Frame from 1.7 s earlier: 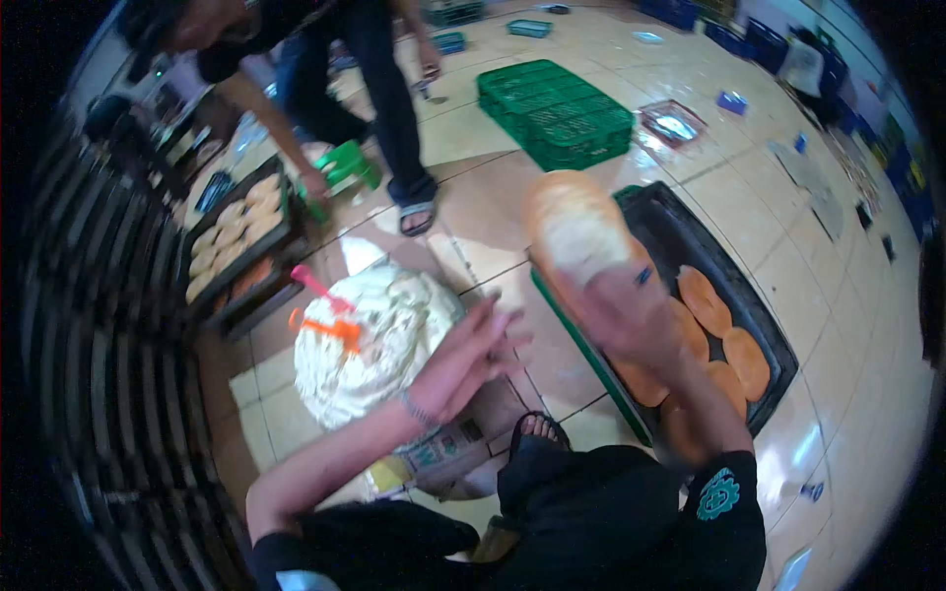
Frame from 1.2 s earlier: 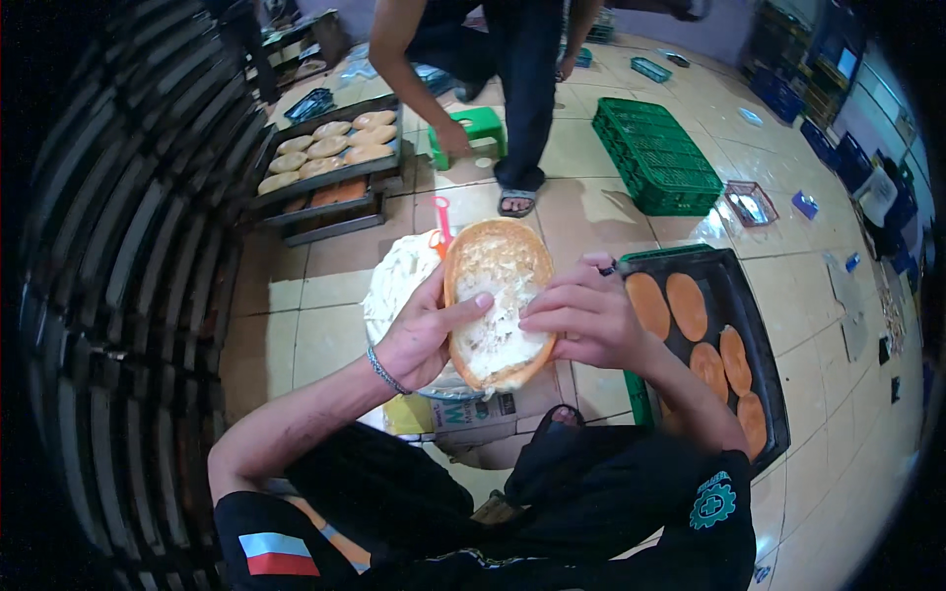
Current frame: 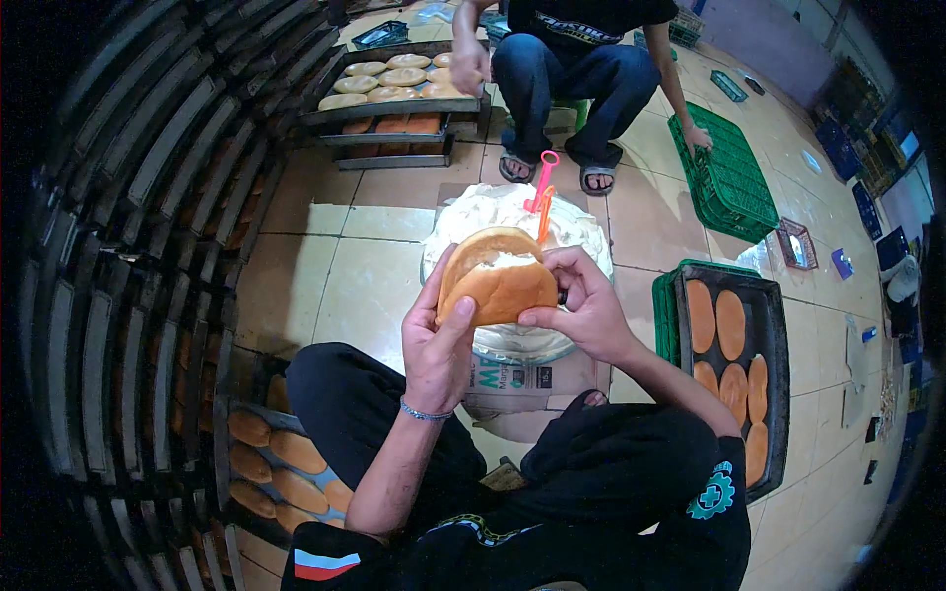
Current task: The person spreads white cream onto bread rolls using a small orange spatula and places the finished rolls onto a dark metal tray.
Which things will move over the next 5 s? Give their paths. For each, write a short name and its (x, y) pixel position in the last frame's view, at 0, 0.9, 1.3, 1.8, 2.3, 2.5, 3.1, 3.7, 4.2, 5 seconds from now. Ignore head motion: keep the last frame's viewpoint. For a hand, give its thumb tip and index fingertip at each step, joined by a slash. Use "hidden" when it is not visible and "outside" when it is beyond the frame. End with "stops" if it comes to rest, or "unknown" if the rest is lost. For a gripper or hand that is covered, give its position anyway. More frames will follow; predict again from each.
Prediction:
oval bread roll: (497, 278) (491, 323) (409, 297) (427, 293) (429, 292) (440, 289) hidden hidden hidden (462, 285)
small orange spatula: (544, 219) (544, 219) (542, 250) (587, 269) (585, 282) (586, 284) (570, 281) hidden hidden (571, 289)
left hand: (472, 296)/(456, 249) (478, 320)/(480, 300) (370, 315)/(394, 291) (392, 305)/(415, 286) (390, 304)/(412, 288) (414, 310)/(417, 289) (583, 308)/(577, 261) (608, 325)/(603, 277) (605, 323)/(597, 273) (462, 312)/(433, 267)
right hand: (526, 322)/(537, 271) (549, 303)/(544, 293) (549, 225)/(557, 224) (628, 279)/(636, 280) (619, 287)/(620, 290) (601, 294)/(599, 296) (572, 284)/(572, 298) (567, 285)/(572, 298) (566, 280)/(572, 299) (574, 299)/(568, 312)

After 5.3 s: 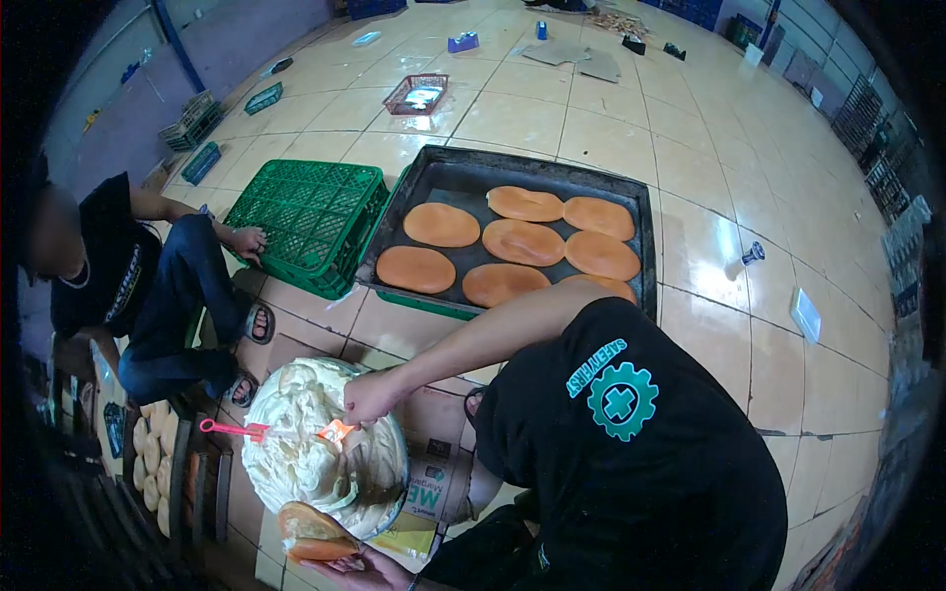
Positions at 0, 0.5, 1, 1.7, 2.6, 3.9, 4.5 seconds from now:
oval bread roll: (315, 533) (316, 540) (313, 575) (313, 555) (307, 564) (317, 531) (336, 523)
small orange spatula: (338, 430) (353, 420) (353, 420) (353, 420) (337, 416) (296, 429) (310, 476)
left hand: (333, 546)/(301, 550) (311, 577)/(305, 556) outside/(302, 585) (314, 589)/(303, 570) outside/(304, 574) (309, 564)/(306, 536) (316, 550)/(305, 520)
right hand: (351, 423)/(364, 429) (346, 401)/(366, 394) (319, 362)/(348, 357) (418, 317)/(401, 267) (362, 407)/(379, 394) (323, 413)/(317, 419) (335, 434)/(306, 452)

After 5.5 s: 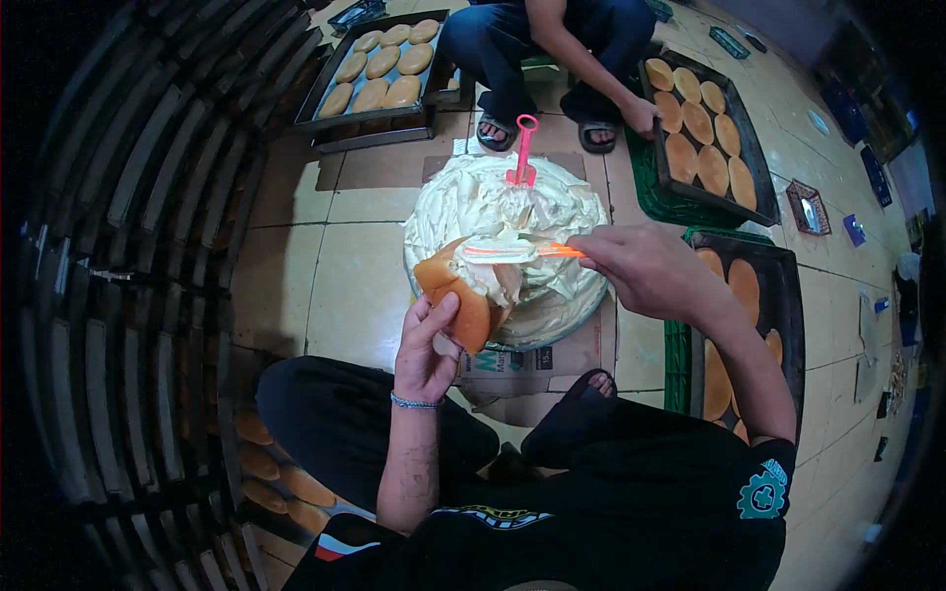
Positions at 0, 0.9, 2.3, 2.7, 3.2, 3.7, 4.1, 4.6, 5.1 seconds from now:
oval bread roll: (463, 293) (429, 286) (432, 272) (448, 302) (445, 249) (451, 248) (385, 235) (419, 306) (463, 297)
small orange spatula: (538, 251) (518, 236) (485, 311) (556, 236) (543, 209) (541, 215) (581, 306) (632, 360) (526, 256)
left hand: (442, 294)/(456, 274) (403, 285)/(416, 270) (445, 292)/(414, 249) (425, 290)/(441, 276) (414, 224)/(441, 222) (407, 218)/(453, 210) (361, 218)/(382, 213) (388, 298)/(410, 286) (443, 285)/(458, 266)
right hand: (601, 265)/(577, 242) (558, 280)/(540, 248) (545, 363)/(526, 323) (601, 260)/(590, 238) (586, 240)/(574, 217) (572, 255)/(565, 233) (598, 339)/(598, 313) (627, 377)/(632, 355) (605, 285)/(570, 260)

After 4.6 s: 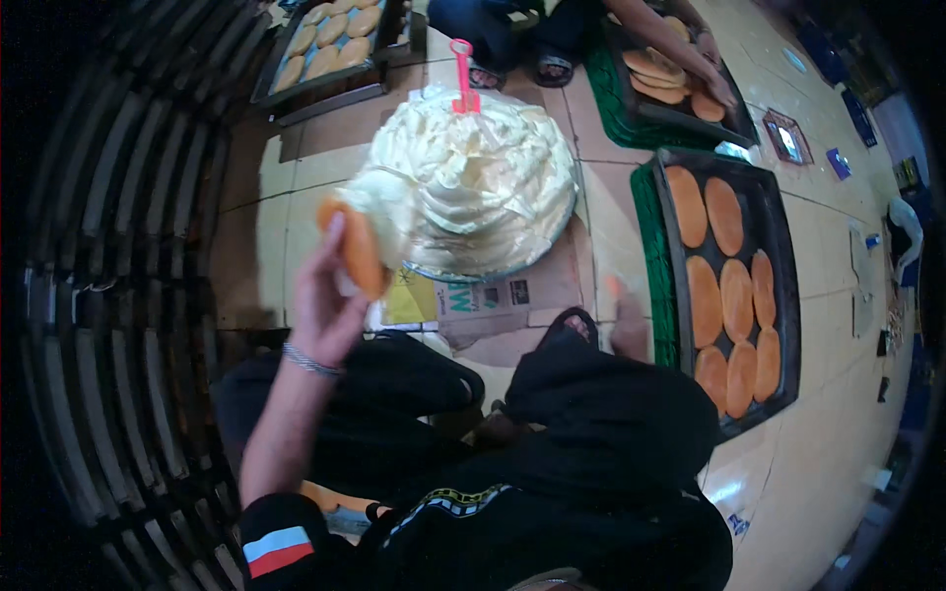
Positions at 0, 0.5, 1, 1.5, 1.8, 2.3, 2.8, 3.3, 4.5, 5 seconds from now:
oval bread roll: (365, 232) (408, 218) (362, 200) (384, 211) (375, 209) (384, 215) (396, 246) (373, 210) (764, 198) (767, 193)
small orange spatula: (612, 285) (468, 168) (433, 245) (457, 150) (460, 210) (470, 226) (480, 208) (528, 161) (521, 165) (521, 165)
left hand: (332, 226)/(356, 215) (387, 207)/(404, 190) (343, 194)/(359, 183) (356, 202)/(378, 185) (350, 205)/(371, 186) (369, 231)/(388, 192) (363, 279)/(396, 207) (399, 239)/(381, 192) (552, 302)/(543, 272) (561, 306)/(553, 282)
right hand: (608, 303)/(610, 278) (556, 185)/(513, 161) (511, 266)/(466, 237) (510, 173)/(495, 153) (522, 220)/(495, 200) (537, 212)/(513, 197) (514, 228)/(498, 209) (573, 171)/(569, 162) (761, 204)/(790, 199) (764, 204)/(792, 204)

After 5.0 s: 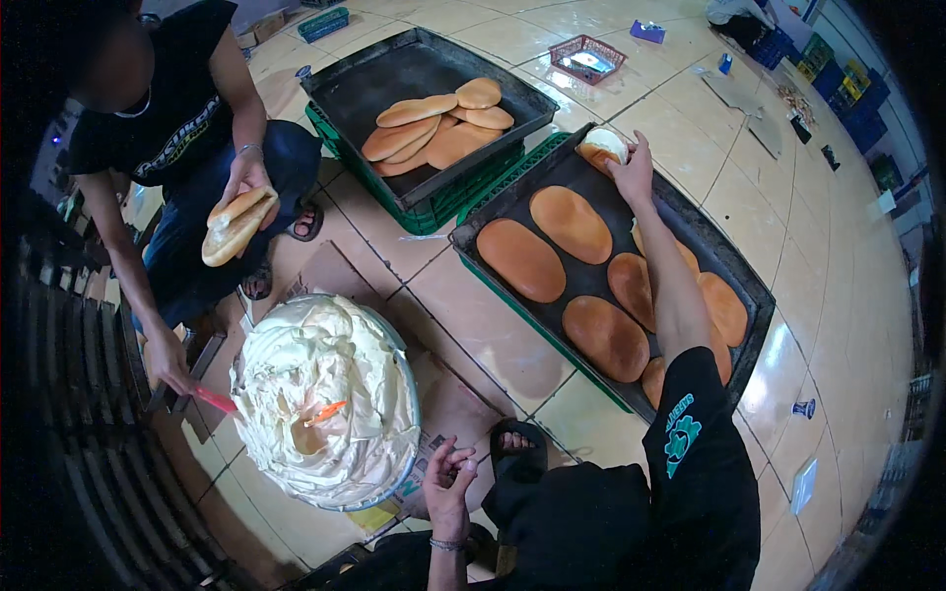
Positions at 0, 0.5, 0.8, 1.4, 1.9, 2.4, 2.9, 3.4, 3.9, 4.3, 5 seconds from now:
small orange spatula: (328, 412) (328, 412) (328, 412) (328, 412) (328, 412) (328, 412) (328, 412) (328, 412) (328, 412) (328, 412) (379, 368)
oval bread roll: (571, 225) (571, 225) (583, 218) (385, 471) (327, 545) (348, 551) (344, 542) (328, 546) (246, 543) (178, 513) (293, 511)
left hand: (473, 464)/(453, 441) (475, 463)/(456, 440) (473, 460)/(462, 438) (378, 507)/(368, 464) (281, 556)/(270, 518) (282, 550)/(283, 519) (278, 536)/(289, 508) (307, 561)/(273, 508) (257, 576)/(234, 529) (169, 540)/(163, 503) (273, 536)/(275, 520)
right hand: (608, 160)/(636, 132) (581, 191)/(609, 173) (579, 219)/(581, 213) (422, 485)/(379, 410) (329, 551)/(280, 500) (366, 522)/(300, 524) (392, 529)/(326, 553) (360, 553)/(304, 506) (271, 572)/(214, 485) (230, 534)/(201, 474) (406, 366)/(420, 364)

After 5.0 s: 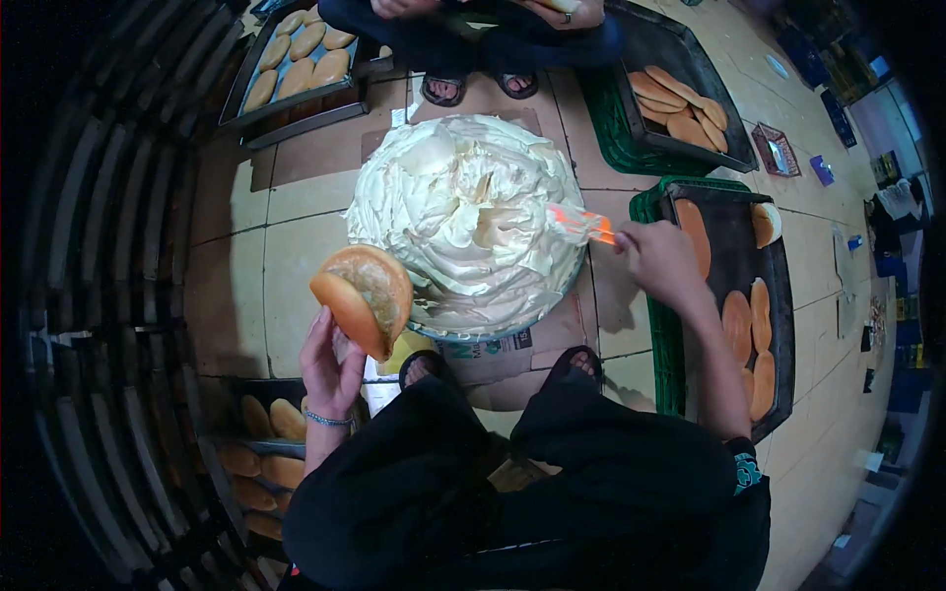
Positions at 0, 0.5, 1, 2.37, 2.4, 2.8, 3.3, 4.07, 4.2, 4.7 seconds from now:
small orange spatula: (588, 226) (516, 229) (548, 230) (530, 225) (523, 230) (478, 260) (476, 203) (503, 252) (483, 277) (537, 183)
oval bread roll: (364, 300) (378, 283) (397, 270) (439, 278) (441, 278) (397, 239) (424, 249) (430, 239) (410, 229) (426, 279)
left hand: (319, 314)/(336, 297) (339, 298)/(355, 284) (352, 283)/(368, 270) (399, 278)/(423, 248) (405, 278)/(427, 248) (374, 239)/(395, 222) (392, 240)/(412, 223) (440, 261)/(415, 211) (419, 255)/(397, 202) (403, 300)/(408, 248)
right hand: (622, 239)/(624, 247) (543, 237)/(541, 248) (561, 238)/(553, 259) (609, 238)/(588, 209) (607, 241)/(580, 214) (559, 298)/(522, 263) (552, 255)/(523, 207) (543, 292)/(524, 262) (537, 329)/(511, 294) (582, 210)/(568, 188)

